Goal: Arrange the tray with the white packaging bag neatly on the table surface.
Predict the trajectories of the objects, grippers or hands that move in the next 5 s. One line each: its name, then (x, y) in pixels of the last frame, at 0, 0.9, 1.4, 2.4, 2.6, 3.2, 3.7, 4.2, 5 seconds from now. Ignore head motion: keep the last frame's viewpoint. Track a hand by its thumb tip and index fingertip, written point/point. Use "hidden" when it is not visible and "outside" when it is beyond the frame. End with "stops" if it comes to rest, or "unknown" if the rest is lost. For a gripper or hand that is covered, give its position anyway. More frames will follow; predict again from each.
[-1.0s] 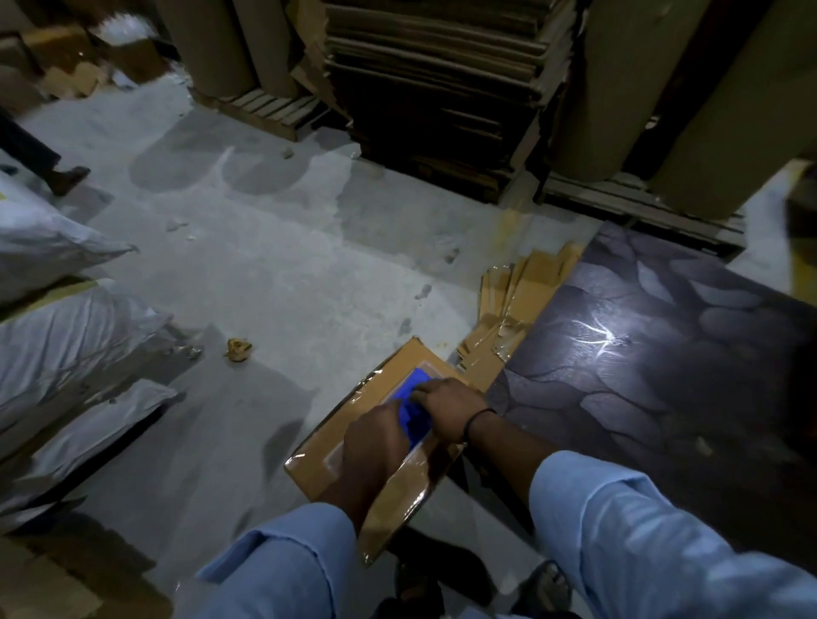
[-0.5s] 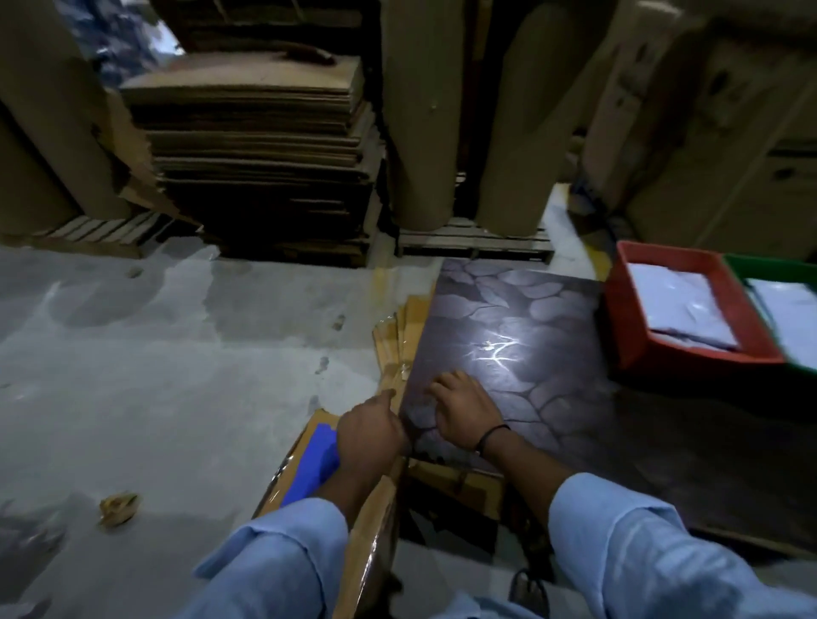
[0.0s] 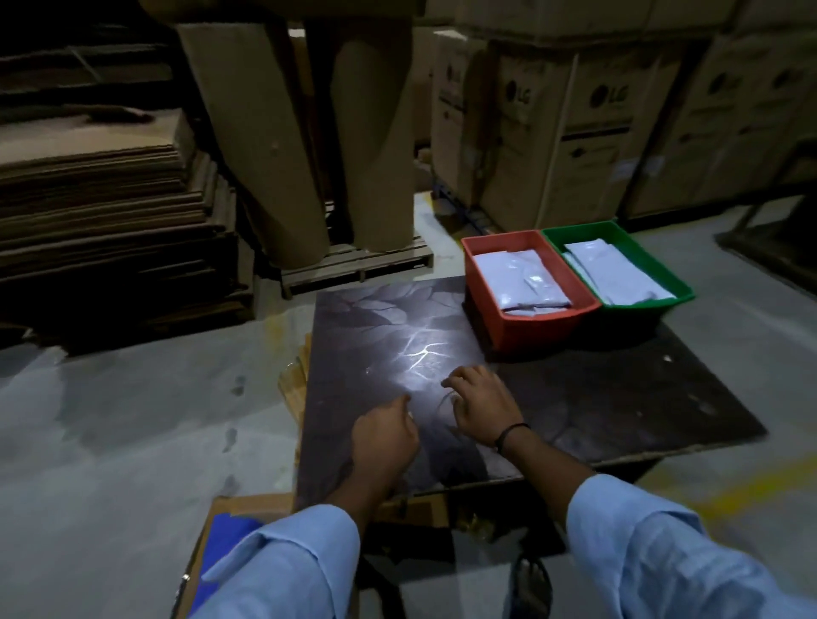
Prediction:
red tray with white packaging bags: (526, 287) (530, 278) (512, 280) (374, 300) (358, 303) (346, 304) (340, 306) (339, 304) (326, 311)
left hand: (409, 411)/(409, 390) (536, 327)/(531, 307) (514, 339)/(509, 312) (356, 355)/(353, 332) (333, 358)/(333, 333) (314, 358)/(319, 330) (309, 356)/(313, 330) (349, 326)/(331, 305) (568, 297)/(549, 276)
right hand: (459, 401)/(446, 389) (586, 326)/(580, 310) (568, 329)/(561, 313) (430, 333)/(424, 324) (413, 336)/(406, 325) (394, 336)/(388, 323) (388, 340)/(382, 323) (386, 336)/(376, 310) (599, 304)/(599, 282)

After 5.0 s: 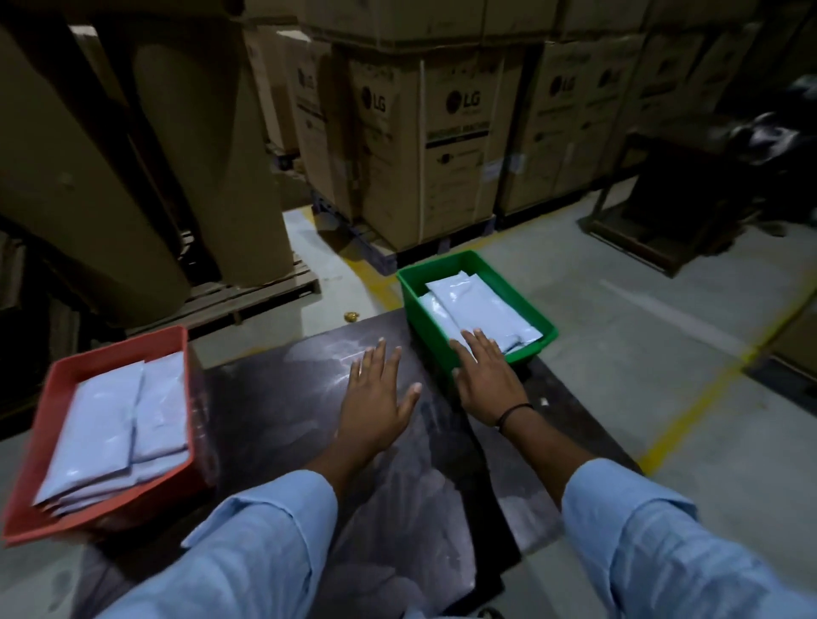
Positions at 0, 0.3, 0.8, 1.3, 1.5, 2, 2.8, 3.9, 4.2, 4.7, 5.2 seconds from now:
red tray with white packaging bags: (112, 431) (112, 431) (112, 431) (112, 431) (112, 431) (112, 431) (112, 431) (132, 418) stops
green tray with white packaging bags: (474, 314) (467, 313) (465, 315) (442, 317) (408, 323) (312, 347) (269, 367) stops
left hand: (417, 383)/(396, 351) (497, 358)/(475, 326) (518, 359)/(488, 339) (468, 373)/(440, 362) (429, 382)/(399, 372) (315, 414)/(286, 395) (237, 450)/(214, 423) (171, 484)/(127, 466) (169, 485)/(129, 466) (172, 487)/(127, 465) (207, 478)/(179, 442)
right hand: (459, 374)/(457, 344) (519, 348)/(520, 323) (535, 347)/(525, 332) (491, 354)/(487, 342) (453, 361)/(449, 350) (341, 391)/(349, 379) (270, 440)/(278, 415) (258, 456)/(219, 435) (261, 455)/(220, 437) (252, 461)/(220, 434) (269, 457)/(228, 428)

